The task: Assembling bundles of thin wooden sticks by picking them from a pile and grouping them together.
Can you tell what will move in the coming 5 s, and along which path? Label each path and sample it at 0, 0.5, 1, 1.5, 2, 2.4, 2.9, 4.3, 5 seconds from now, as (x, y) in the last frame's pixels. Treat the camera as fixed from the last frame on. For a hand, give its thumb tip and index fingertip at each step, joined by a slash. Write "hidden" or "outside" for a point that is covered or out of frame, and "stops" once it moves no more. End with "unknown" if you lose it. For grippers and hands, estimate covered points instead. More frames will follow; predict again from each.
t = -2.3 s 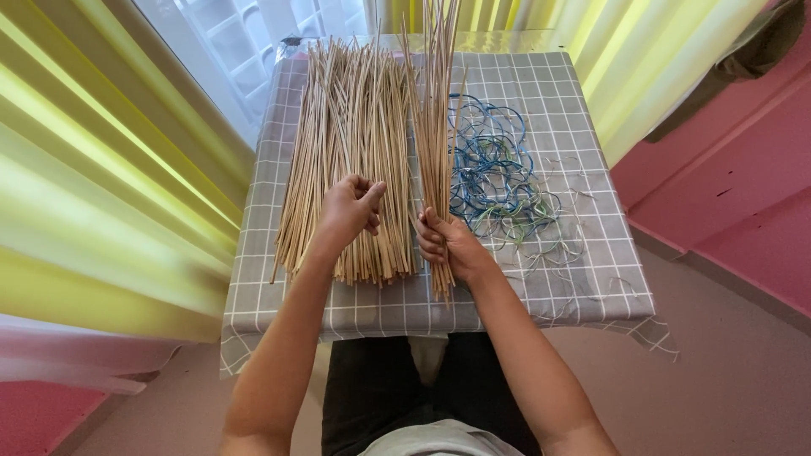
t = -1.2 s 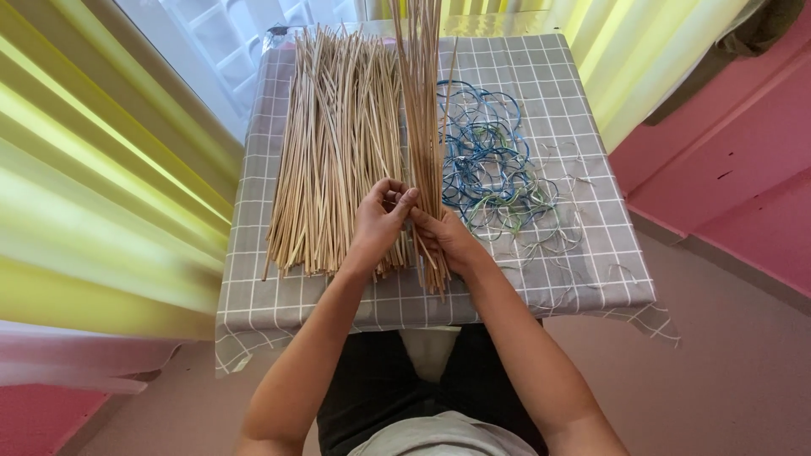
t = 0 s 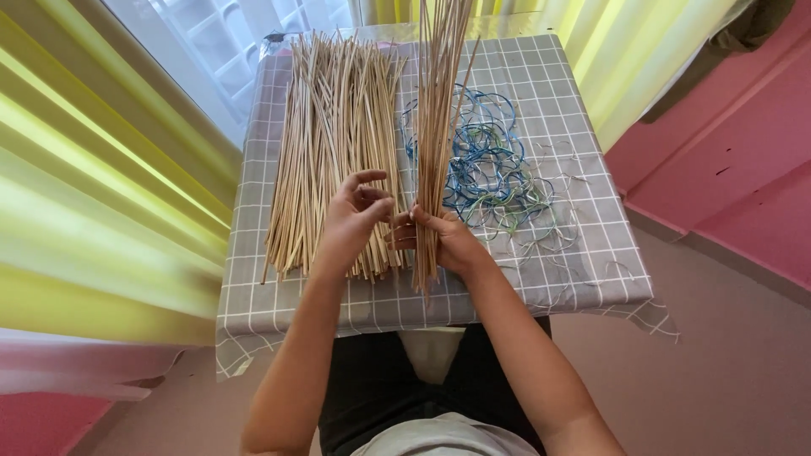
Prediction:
bundle of thin wooden sticks: (433, 139) (433, 141) (430, 145) (433, 144) (428, 145) (428, 145) (428, 145) (449, 144) (449, 143)
left hand: (393, 205)/(383, 177) (404, 195)/(400, 180) (341, 199)/(329, 204) (363, 190)/(360, 188) (404, 194)/(399, 199) (351, 207)/(332, 202) (339, 201)/(327, 205) (400, 203)/(398, 203) (399, 204)/(396, 194)
right hand: (413, 206)/(414, 219) (416, 201)/(405, 204) (422, 200)/(406, 203) (419, 199)/(409, 205) (415, 199)/(416, 213) (421, 197)/(400, 200) (420, 199)/(402, 201) (432, 192)/(421, 193) (432, 194)/(421, 193)

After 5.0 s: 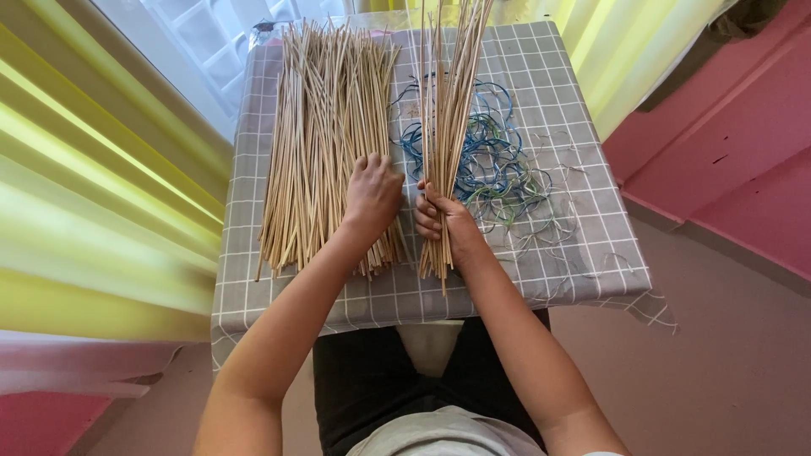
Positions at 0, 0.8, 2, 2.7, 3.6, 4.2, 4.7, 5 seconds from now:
bundle of thin wooden sticks: (446, 134) (445, 133) (431, 136) (417, 136) (422, 138) (427, 137) stops
left hand: (396, 197)/(393, 187) (362, 176)/(344, 172) (360, 147)/(359, 144) (381, 153)/(375, 149) (335, 158)/(329, 162) (383, 157)/(374, 157) (343, 179)/(329, 184) (334, 178)/(327, 185)
right hand: (429, 186)/(418, 186) (427, 186)/(417, 187) (423, 187)/(412, 194) (406, 200)/(405, 209) (409, 197)/(403, 206) (409, 200)/(404, 205) (421, 187)/(412, 199) (419, 194)/(400, 192)

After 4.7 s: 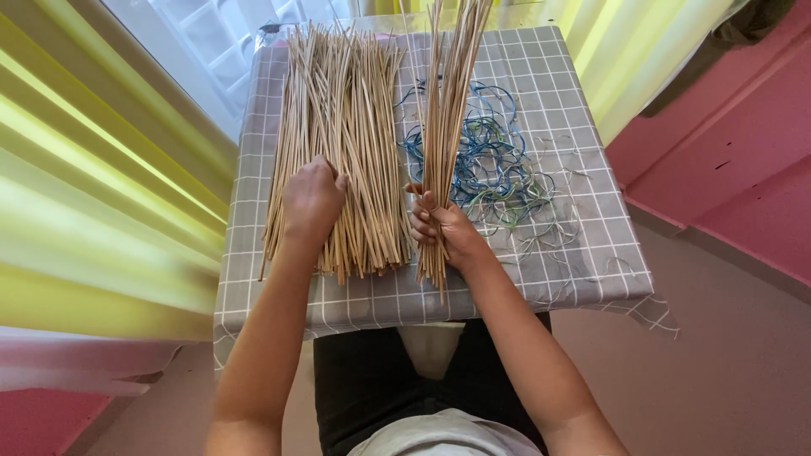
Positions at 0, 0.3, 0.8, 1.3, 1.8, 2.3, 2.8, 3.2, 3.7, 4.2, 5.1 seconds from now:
bundle of thin wooden sticks: (442, 137) (436, 138) (447, 139) (429, 138) (434, 138) (434, 138) (435, 138) (434, 138) (434, 137) (436, 136) (431, 158)
left hand: (347, 180)/(333, 185) (339, 179)/(331, 187) (381, 169)/(385, 173) (394, 181)/(390, 186) (303, 169)/(296, 172) (333, 170)/(321, 172) (315, 155)/(307, 160) (330, 151)/(319, 154) (324, 144)/(319, 150) (316, 142)/(313, 149) (393, 155)/(395, 156)
right hand: (426, 189)/(417, 202) (423, 197)/(404, 194) (425, 189)/(413, 193) (415, 197)/(409, 207) (418, 195)/(410, 202) (418, 196)/(409, 201) (419, 196)/(410, 201) (418, 196)/(410, 201) (418, 196)/(410, 201) (418, 194)/(411, 200) (410, 219)/(410, 227)

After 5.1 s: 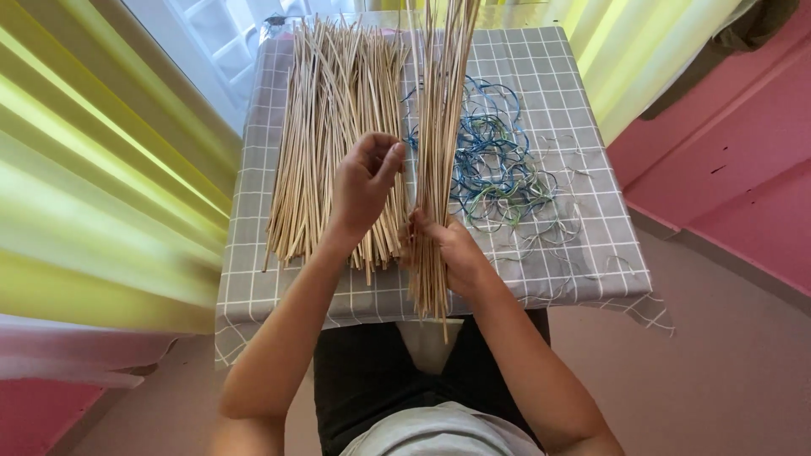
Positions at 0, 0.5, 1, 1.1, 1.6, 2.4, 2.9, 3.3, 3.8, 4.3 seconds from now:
bundle of thin wooden sticks: (437, 152) (525, 182) (527, 186) (529, 185) (446, 147) (457, 114) (459, 100) (454, 95) (451, 107) (459, 110)
left hand: (401, 148)/(403, 149) (420, 313)/(427, 259) (433, 276)/(426, 250) (431, 267)/(423, 248) (477, 173)/(489, 119) (495, 167)/(480, 183) (502, 137)/(472, 176) (496, 125)/(469, 174) (488, 147)/(464, 178) (489, 155)/(460, 189)
right hand: (416, 211)/(414, 220) (502, 249)/(474, 260) (502, 257)/(476, 272) (502, 258)/(477, 273) (432, 241)/(428, 250) (418, 214)/(427, 214) (416, 219)/(415, 226) (400, 223)/(404, 232) (415, 207)/(411, 202) (415, 211)/(416, 211)

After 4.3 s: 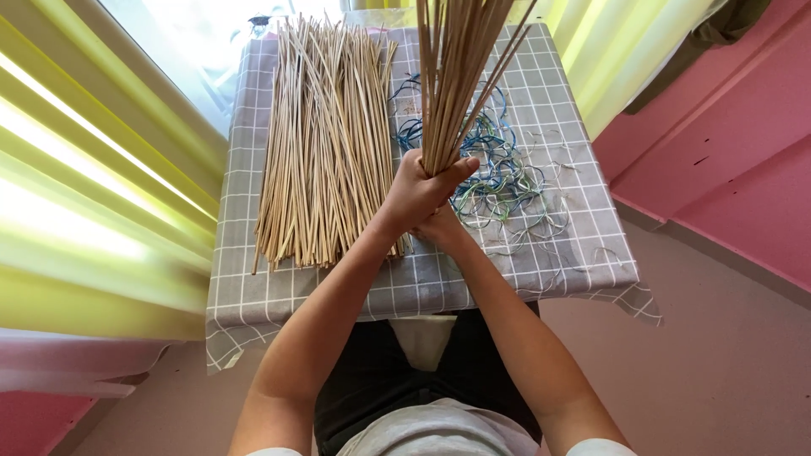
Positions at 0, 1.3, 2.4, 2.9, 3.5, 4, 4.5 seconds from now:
bundle of thin wooden sticks: (447, 108) (425, 102) (499, 140) (536, 144) (545, 135) (488, 128) (359, 137)
left hand: (478, 151)/(450, 186) (458, 152)/(443, 193) (458, 347)/(455, 318) (450, 298)/(447, 286) (450, 281)/(437, 274) (448, 281)/(432, 276) (461, 399)/(465, 384)
right hand: (407, 210)/(408, 209) (410, 225)/(416, 242) (479, 230)/(502, 262) (499, 230)/(515, 276) (506, 223)/(524, 270) (479, 225)/(500, 262) (444, 230)/(474, 255)

